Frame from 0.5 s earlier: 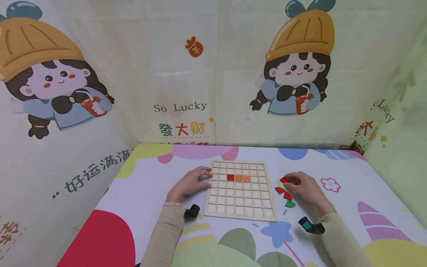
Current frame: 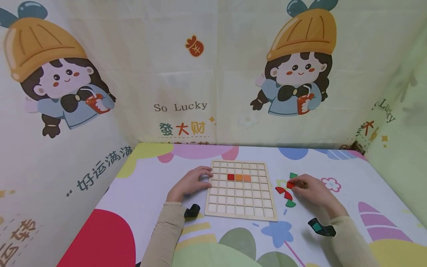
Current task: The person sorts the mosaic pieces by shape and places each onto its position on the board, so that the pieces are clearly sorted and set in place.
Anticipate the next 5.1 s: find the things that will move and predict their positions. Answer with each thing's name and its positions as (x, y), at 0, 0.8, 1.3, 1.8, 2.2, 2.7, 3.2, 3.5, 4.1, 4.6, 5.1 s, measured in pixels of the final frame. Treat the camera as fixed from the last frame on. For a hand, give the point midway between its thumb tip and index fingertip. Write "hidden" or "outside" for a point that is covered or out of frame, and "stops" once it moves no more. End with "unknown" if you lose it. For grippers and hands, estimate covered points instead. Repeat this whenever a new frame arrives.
red square tile: (290, 185) (291, 186) (292, 180) (282, 175) (274, 172) (265, 173) (258, 177) stops
right hand: (292, 188) (292, 189) (292, 184) (283, 177) (274, 174) (265, 174) (257, 178) (256, 180) (255, 180) (255, 180) (260, 176)

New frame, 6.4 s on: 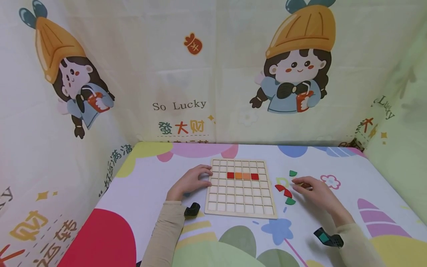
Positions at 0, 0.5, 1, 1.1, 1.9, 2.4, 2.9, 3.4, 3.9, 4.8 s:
green quarter-circle tile: (290, 202) (290, 202) (290, 201) (289, 201) (288, 199) (288, 200) (278, 188) (263, 179) (249, 178) (233, 179)
right hand: (294, 187) (292, 198) (290, 203) (290, 203) (290, 203) (288, 203) (281, 190) (264, 182) (250, 180) (232, 181)

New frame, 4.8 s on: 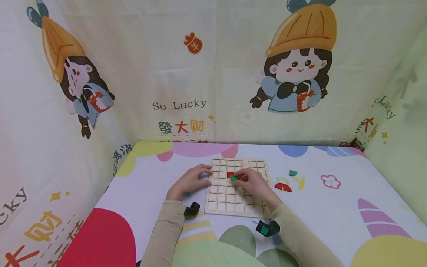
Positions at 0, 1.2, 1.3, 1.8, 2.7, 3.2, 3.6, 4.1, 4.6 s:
right hand: (232, 181) (230, 184) (230, 184) (230, 184) (232, 181) (251, 175) (277, 168) (296, 169) (295, 173)

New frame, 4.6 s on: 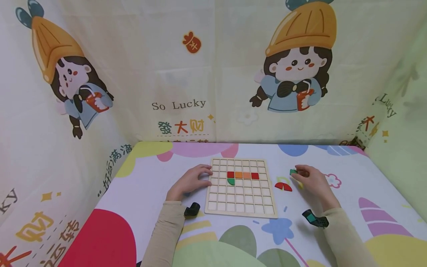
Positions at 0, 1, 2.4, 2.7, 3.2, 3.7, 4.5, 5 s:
green quarter-circle tile: (293, 172) (289, 174) (288, 175) (291, 174) (280, 170) (260, 172) (245, 175) (242, 178)
right hand: (295, 172) (292, 175) (291, 178) (293, 176) (282, 171) (262, 173) (247, 176) (242, 179)

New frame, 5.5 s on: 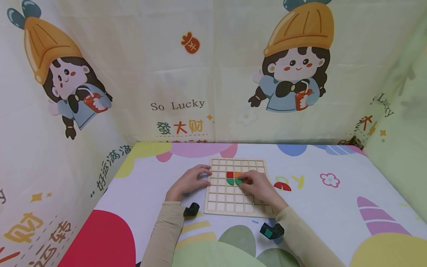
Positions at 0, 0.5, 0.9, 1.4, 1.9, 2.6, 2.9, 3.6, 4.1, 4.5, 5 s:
right hand: (238, 183) (239, 184) (239, 184) (240, 183) (240, 183) (270, 174) (284, 173) (288, 183) (285, 189) stops

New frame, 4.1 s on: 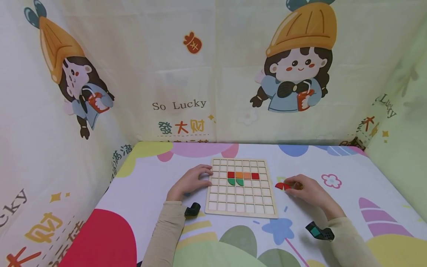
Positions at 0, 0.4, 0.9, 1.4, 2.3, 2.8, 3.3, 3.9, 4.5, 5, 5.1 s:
red quarter-circle tile: (288, 187) (289, 185) (291, 186) (292, 186) (296, 183) (296, 185) (295, 183) (293, 184) stops
right hand: (287, 189) (288, 188) (290, 190) (291, 189) (297, 182) (297, 185) (297, 187) (294, 187) stops

